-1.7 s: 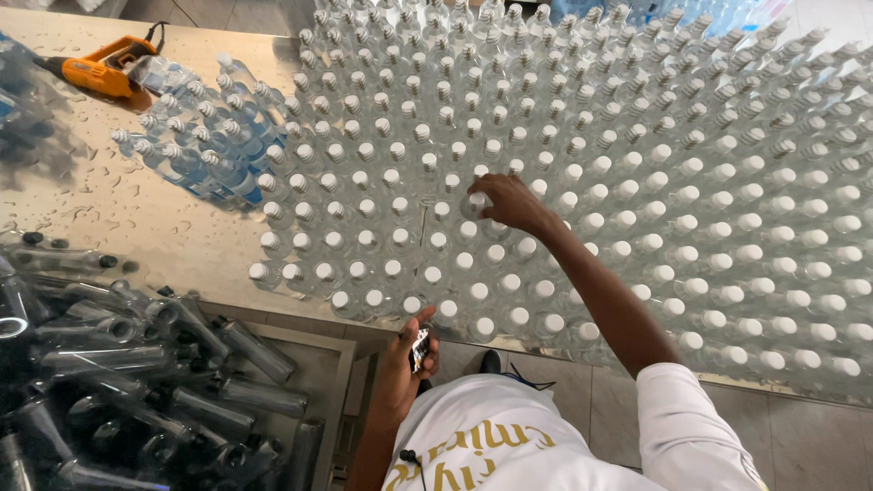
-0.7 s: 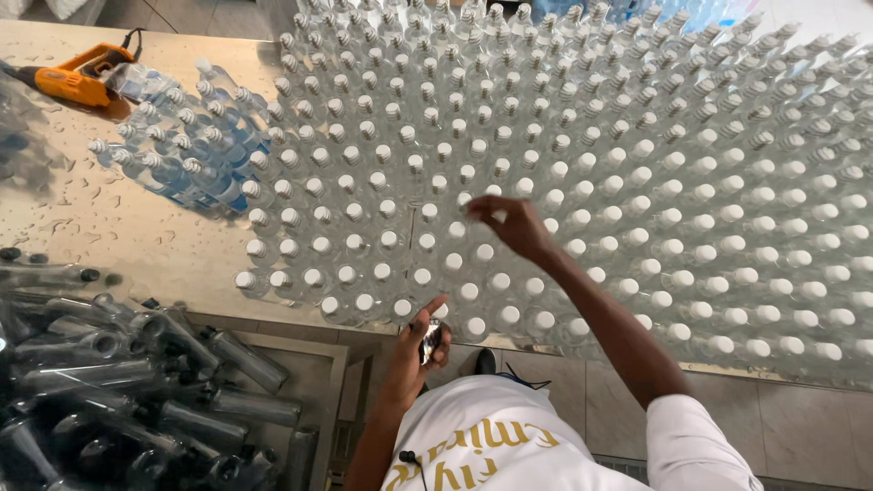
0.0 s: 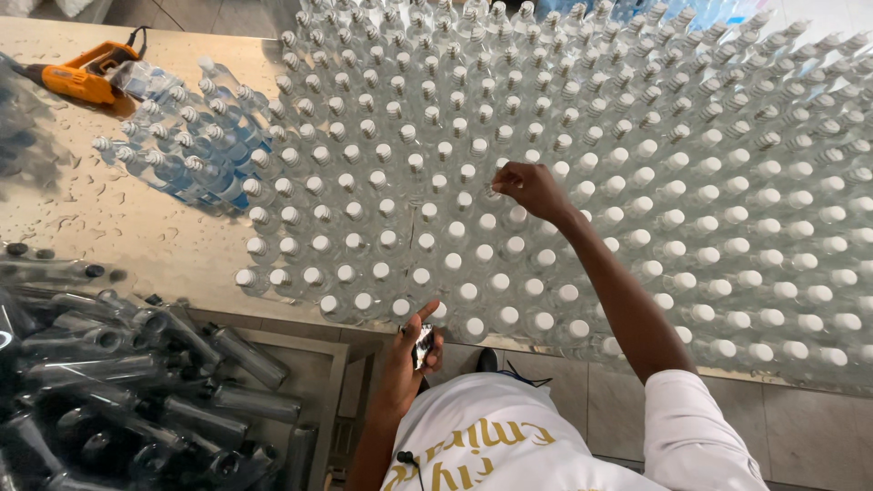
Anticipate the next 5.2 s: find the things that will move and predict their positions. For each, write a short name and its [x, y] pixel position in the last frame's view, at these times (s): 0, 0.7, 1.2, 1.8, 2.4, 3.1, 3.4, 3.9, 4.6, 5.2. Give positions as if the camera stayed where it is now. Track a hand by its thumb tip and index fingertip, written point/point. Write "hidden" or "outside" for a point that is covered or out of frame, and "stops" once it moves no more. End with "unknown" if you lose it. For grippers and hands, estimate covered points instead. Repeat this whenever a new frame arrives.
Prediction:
clear plastic cap seal: hidden hidden hidden hidden hidden [442, 305] [447, 219] [456, 229] stops
right hand: [494, 187]/[495, 185] [503, 198]/[479, 182] [494, 209]/[481, 191] [475, 212]/[454, 193] [432, 355]/[414, 330] [446, 303]/[434, 292] [455, 214]/[443, 209] [459, 236]/[455, 234] [427, 345]/[414, 326] [447, 267]/[439, 259]

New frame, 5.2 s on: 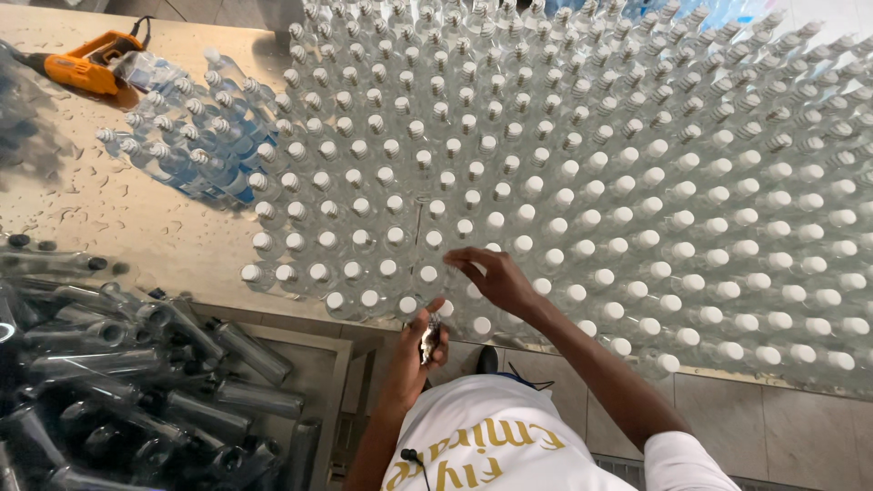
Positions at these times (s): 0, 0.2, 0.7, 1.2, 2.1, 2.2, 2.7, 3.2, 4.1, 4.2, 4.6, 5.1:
stack of printed plastic cap seals: [430, 340] [425, 339] [420, 342] [422, 343] [423, 347] [417, 350] [415, 351] [411, 356] [426, 393] [433, 389] [457, 373] [452, 372]
left hand: [423, 313]/[443, 301] [416, 312]/[440, 299] [413, 313]/[437, 302] [409, 316]/[435, 304] [416, 324]/[440, 313] [408, 324]/[432, 311] [405, 329]/[428, 317] [404, 330]/[427, 323] [440, 358]/[467, 346] [444, 354]/[469, 343] [451, 343]/[471, 332] [445, 345]/[462, 332]
right hand: [455, 265]/[447, 257] [455, 258]/[445, 252] [462, 269]/[453, 251] [447, 299]/[444, 276] [443, 303]/[434, 294] [446, 297]/[434, 285] [444, 317]/[439, 312] [443, 326]/[428, 308] [441, 380]/[441, 360] [448, 372]/[447, 354] [476, 284]/[468, 276] [487, 298]/[472, 283]

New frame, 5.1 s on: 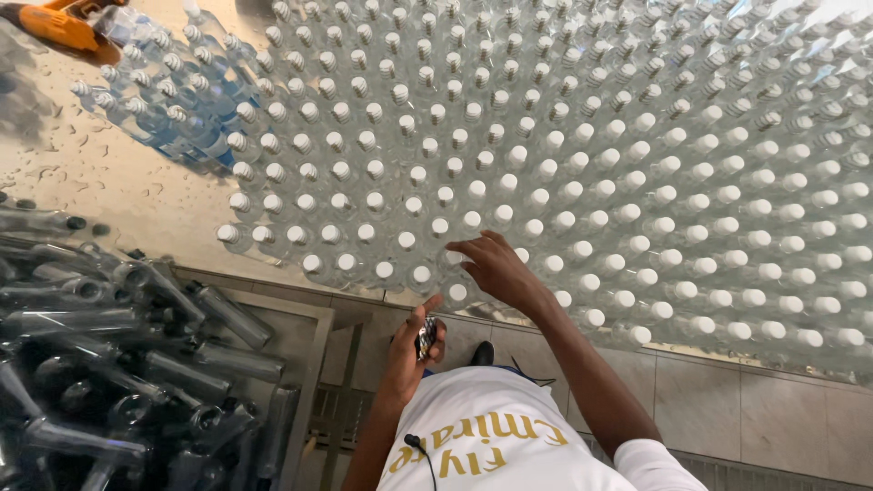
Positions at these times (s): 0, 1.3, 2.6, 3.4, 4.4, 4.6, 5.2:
stack of printed plastic cap seals: [426, 337] [435, 342] [438, 329] [441, 326] [434, 334] [441, 339] [432, 324]
left hand: [418, 309]/[438, 299] [440, 306]/[466, 299] [450, 323]/[448, 299] [457, 321]/[449, 295] [431, 302]/[444, 287] [445, 309]/[455, 286] [429, 297]/[446, 284]
right hand: [464, 266]/[449, 250] [450, 319]/[443, 306] [457, 301]/[460, 293] [460, 302]/[453, 284] [450, 316]/[443, 286] [446, 327]/[442, 313] [473, 208]/[466, 199]

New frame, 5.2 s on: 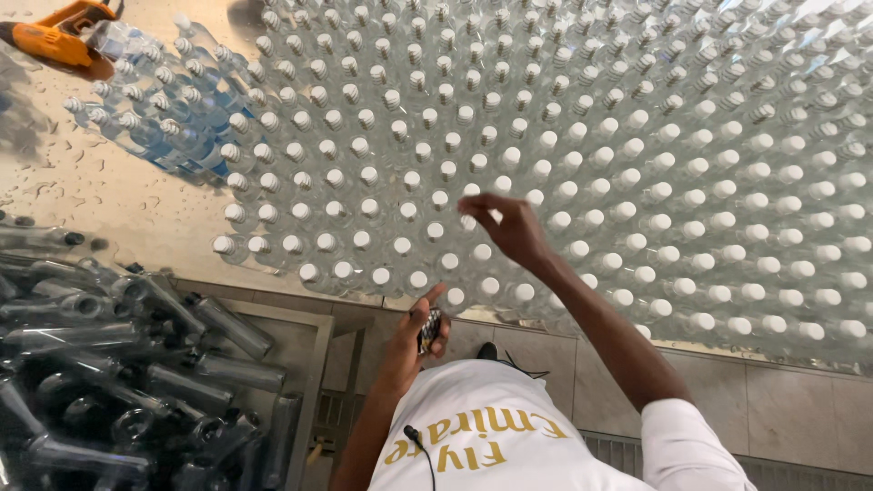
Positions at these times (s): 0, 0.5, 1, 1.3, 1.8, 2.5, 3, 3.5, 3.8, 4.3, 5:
stack of printed plastic cap seals: [430, 329] [421, 334] [424, 338] [403, 345] [408, 351] [402, 353] [427, 373] [423, 400] [416, 376] [415, 370] [436, 365]
clear plastic cap seal: [467, 218] [472, 196] [465, 189] hidden hidden hidden hidden hidden hidden hidden hidden
clear plastic cap seal: hidden hidden hidden hidden hidden hidden hidden hidden [447, 275] [450, 226] [454, 232]
left hand: [425, 302]/[442, 289] [414, 306]/[432, 293] [421, 310]/[445, 295] [396, 322]/[423, 297] [402, 327]/[425, 304] [391, 330]/[417, 302] [413, 336]/[455, 336] [428, 353]/[451, 381] [407, 341]/[439, 334] [402, 342]/[436, 325] [421, 335]/[450, 323]
right hand: [467, 212]/[459, 203] [468, 193]/[466, 188] [460, 202]/[451, 171] [457, 224]/[453, 206] [563, 247]/[575, 222] [575, 242]/[581, 243] [431, 384]/[426, 354] [438, 379]/[422, 359] [451, 273]/[439, 262] [449, 222]/[443, 212] [457, 227]/[448, 227]

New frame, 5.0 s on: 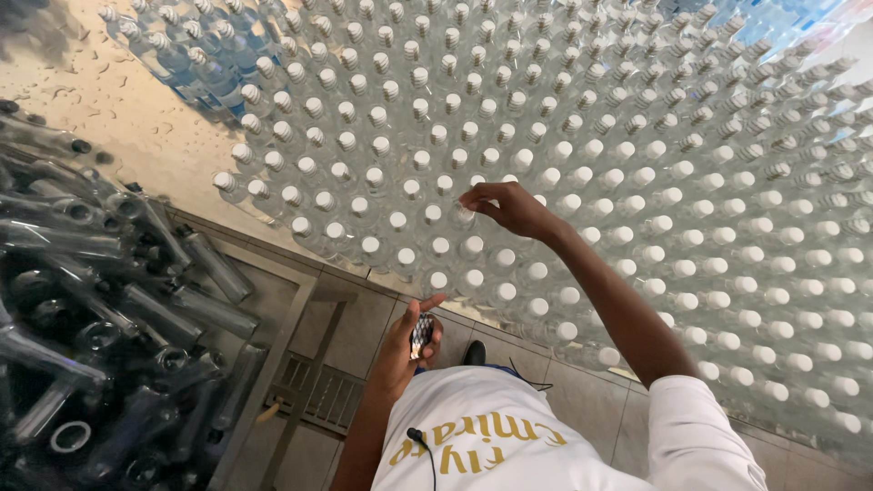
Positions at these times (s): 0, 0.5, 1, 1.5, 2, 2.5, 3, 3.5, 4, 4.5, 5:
stack of printed plastic cap seals: [421, 334] [418, 333] [425, 330] [436, 330] [458, 338] [440, 334] [442, 334] [441, 335] [463, 342] [448, 332] [449, 331]
left hand: [414, 301]/[443, 299] [409, 300]/[439, 295] [418, 296]/[446, 293] [425, 297]/[457, 296] [451, 302]/[478, 319] [428, 297]/[456, 297] [432, 301]/[461, 299] [430, 299]/[460, 298] [461, 300]/[487, 328] [445, 297]/[468, 301] [448, 295]/[461, 296]
right hand: [470, 206]/[462, 204] [473, 216]/[469, 214] [473, 218]/[460, 204] [455, 319]/[447, 295] [469, 318]/[459, 300] [480, 239]/[469, 232] [480, 250]/[482, 246] [478, 265]/[478, 248] [474, 326]/[465, 311] [481, 273]/[470, 262] [478, 288]/[485, 273]

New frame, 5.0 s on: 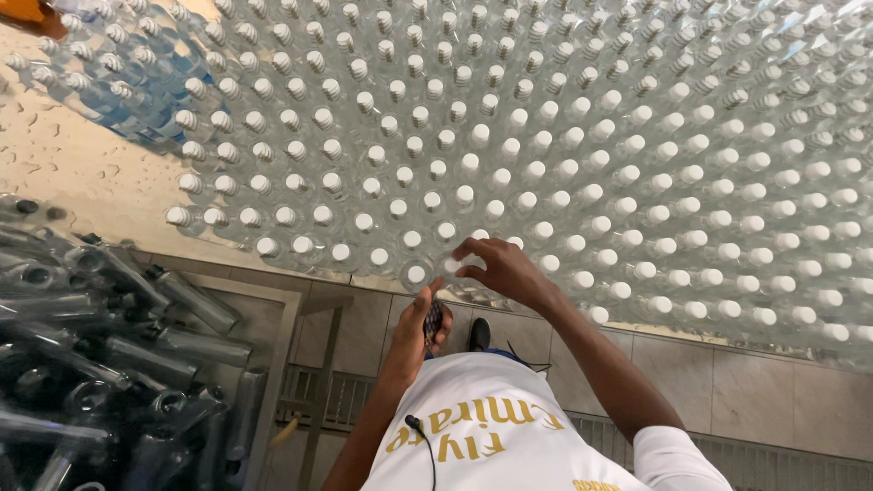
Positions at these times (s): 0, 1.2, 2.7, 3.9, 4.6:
stack of printed plastic cap seals: [432, 323] [452, 330] [418, 323] [417, 316] [421, 315]
left hand: [423, 289]/[440, 285] [446, 289]/[477, 308] [406, 297]/[437, 278] [405, 290]/[437, 273] [410, 288]/[441, 273]
right hand: [454, 275]/[458, 258] [459, 317]/[453, 299] [478, 105]/[474, 102] [481, 121]/[477, 125] [483, 142]/[466, 118]

